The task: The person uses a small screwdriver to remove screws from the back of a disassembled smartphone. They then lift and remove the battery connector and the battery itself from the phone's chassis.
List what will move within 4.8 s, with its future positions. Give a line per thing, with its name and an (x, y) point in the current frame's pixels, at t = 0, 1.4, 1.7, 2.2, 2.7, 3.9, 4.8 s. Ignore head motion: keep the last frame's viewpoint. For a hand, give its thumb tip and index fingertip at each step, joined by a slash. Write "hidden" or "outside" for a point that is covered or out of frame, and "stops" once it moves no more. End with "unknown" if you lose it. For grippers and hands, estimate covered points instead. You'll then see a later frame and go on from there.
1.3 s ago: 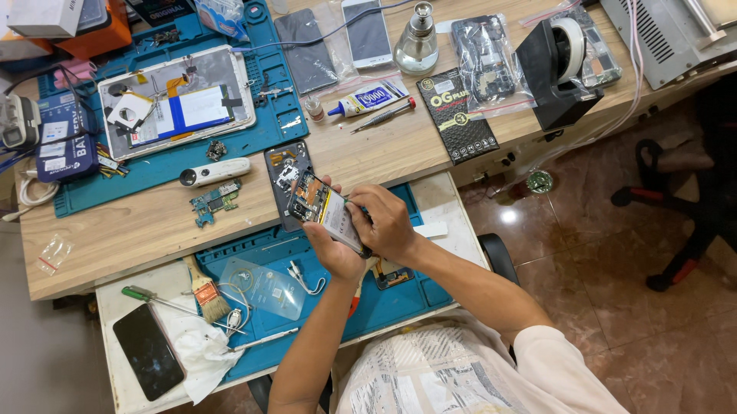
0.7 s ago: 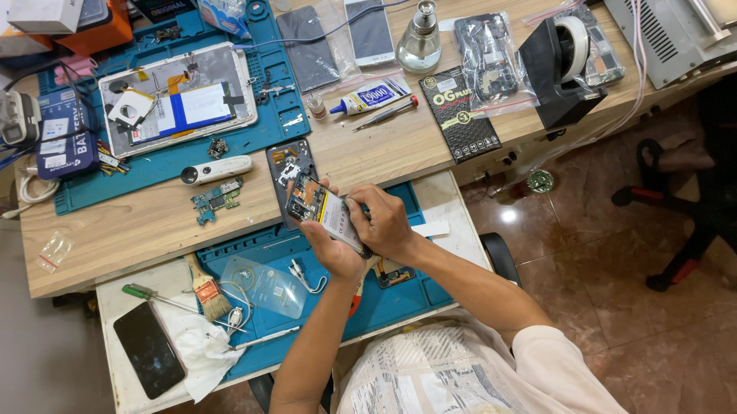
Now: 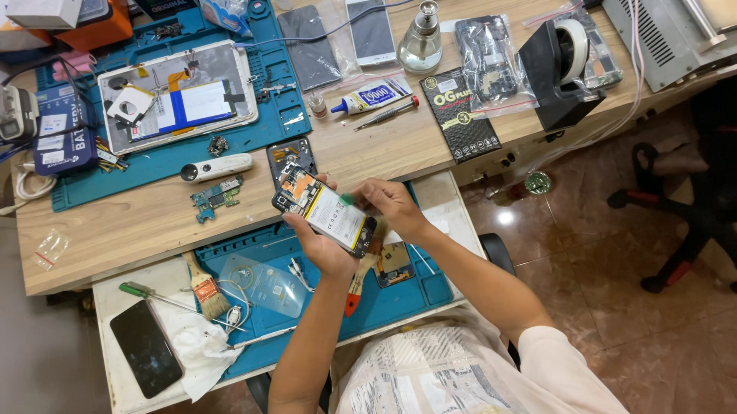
opened smartphone with exposed battery: (326, 212) (361, 192) (393, 213) (391, 210) (385, 218) (384, 216) (364, 192)
left hand: (284, 219)/(318, 178) (276, 223)/(305, 178) (384, 214)/(372, 184) (368, 196)/(375, 191) (371, 197)/(378, 194) (366, 202)/(364, 190) (355, 200)/(346, 173)
right hand: (363, 184)/(350, 200) (388, 159)/(381, 156) (399, 169)/(396, 174) (393, 173)/(385, 169) (384, 196)/(380, 188) (393, 189)/(383, 171) (383, 183)/(373, 179)

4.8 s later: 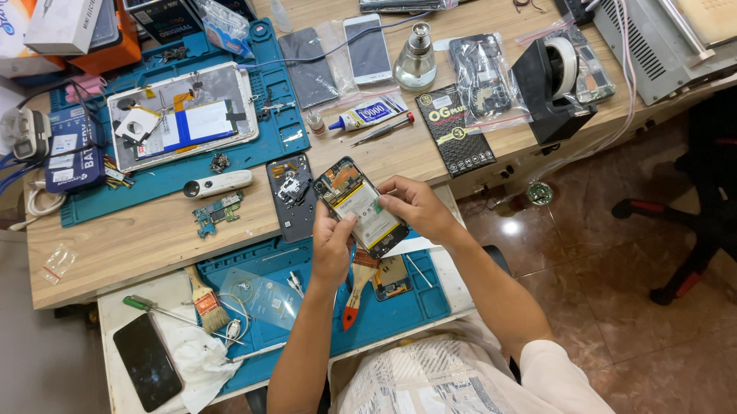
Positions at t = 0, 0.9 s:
opened smartphone with exposed battery: (362, 208) (381, 201)
left hand: (352, 217)/(343, 190) (378, 213)/(366, 193)
right hand: (380, 199)/(370, 195) (401, 206)/(396, 180)

